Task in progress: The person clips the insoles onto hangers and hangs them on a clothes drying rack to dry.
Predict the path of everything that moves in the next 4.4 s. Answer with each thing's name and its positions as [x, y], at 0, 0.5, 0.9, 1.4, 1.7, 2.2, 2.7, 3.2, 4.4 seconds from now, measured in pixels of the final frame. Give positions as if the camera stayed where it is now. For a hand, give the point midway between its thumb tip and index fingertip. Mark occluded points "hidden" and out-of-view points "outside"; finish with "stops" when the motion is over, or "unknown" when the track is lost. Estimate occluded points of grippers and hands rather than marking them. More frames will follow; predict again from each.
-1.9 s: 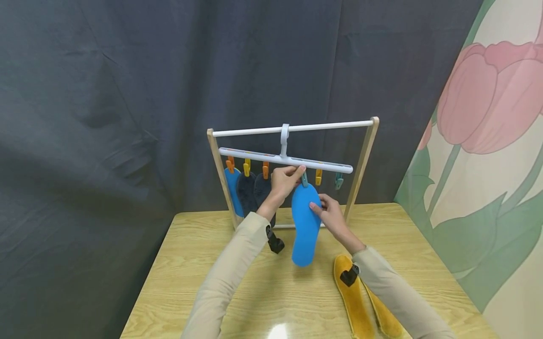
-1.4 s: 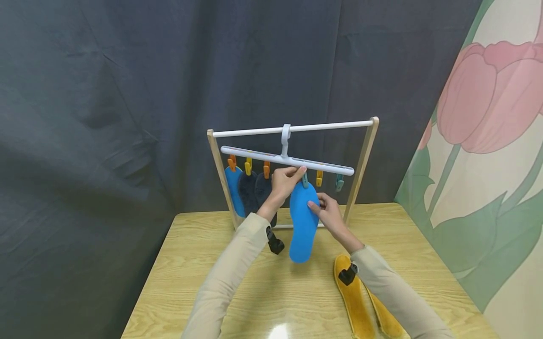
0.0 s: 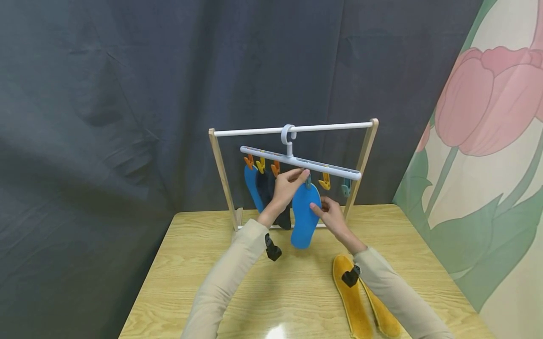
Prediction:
left hand: [312, 171] [311, 173] [309, 174] [307, 176] [305, 174] [308, 173] [328, 178] [331, 181] [333, 181]
right hand: [318, 203] [319, 207] [318, 209] [319, 214] [321, 216] [322, 219] [323, 219] [327, 225] [338, 250]

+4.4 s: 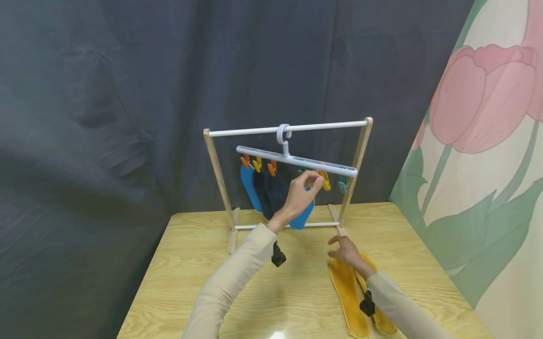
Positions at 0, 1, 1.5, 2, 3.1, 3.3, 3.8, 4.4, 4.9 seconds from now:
yellow insole: [349, 297] [349, 295] [349, 295] [348, 294] [347, 293] [347, 292] [345, 288] [341, 278] [338, 271]
right hand: [335, 249] [342, 261] [342, 262] [341, 262] [340, 260] [339, 258] [336, 255] [334, 248] [332, 242]

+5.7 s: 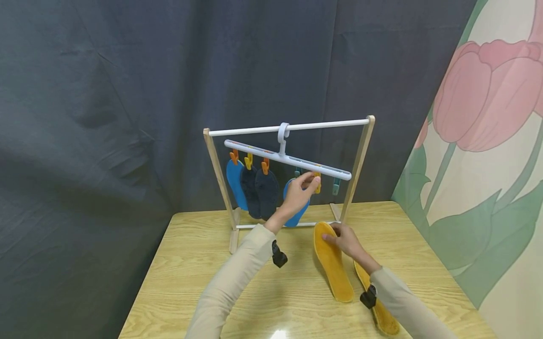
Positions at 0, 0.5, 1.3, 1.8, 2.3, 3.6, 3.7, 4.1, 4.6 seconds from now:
yellow insole: [333, 262] [330, 256] [324, 250] [321, 246] [320, 243] [316, 236] [316, 236] [314, 235] [313, 233]
right hand: [330, 233] [328, 229] [324, 224] [323, 220] [322, 216] [322, 206] stops

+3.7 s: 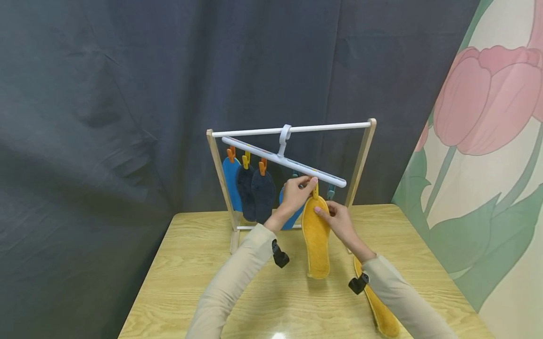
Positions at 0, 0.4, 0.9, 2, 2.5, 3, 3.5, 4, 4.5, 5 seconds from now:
yellow insole: [316, 237] [314, 236] [314, 233] [312, 232] [313, 230] [315, 228] [316, 224] [316, 219] stops
right hand: [322, 207] [321, 206] [321, 204] [320, 205] [321, 208] [323, 209] [324, 211] [325, 216] [328, 222] [331, 230]

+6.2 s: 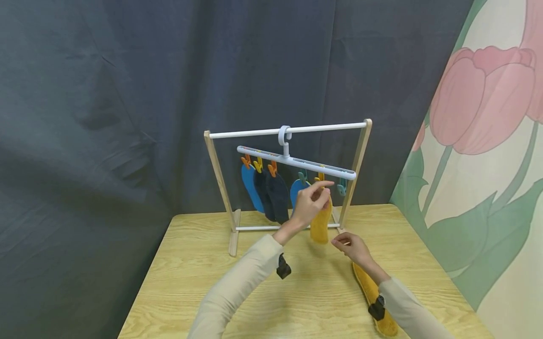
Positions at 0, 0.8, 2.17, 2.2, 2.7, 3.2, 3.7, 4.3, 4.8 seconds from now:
yellow insole: [372, 296] [372, 296] [375, 296] [375, 296] [374, 295] [372, 295] [367, 290] [357, 279] [347, 266]
right hand: [340, 241] [357, 251] [370, 264] [370, 264] [371, 264] [369, 263] [363, 254] [354, 242] [350, 232]

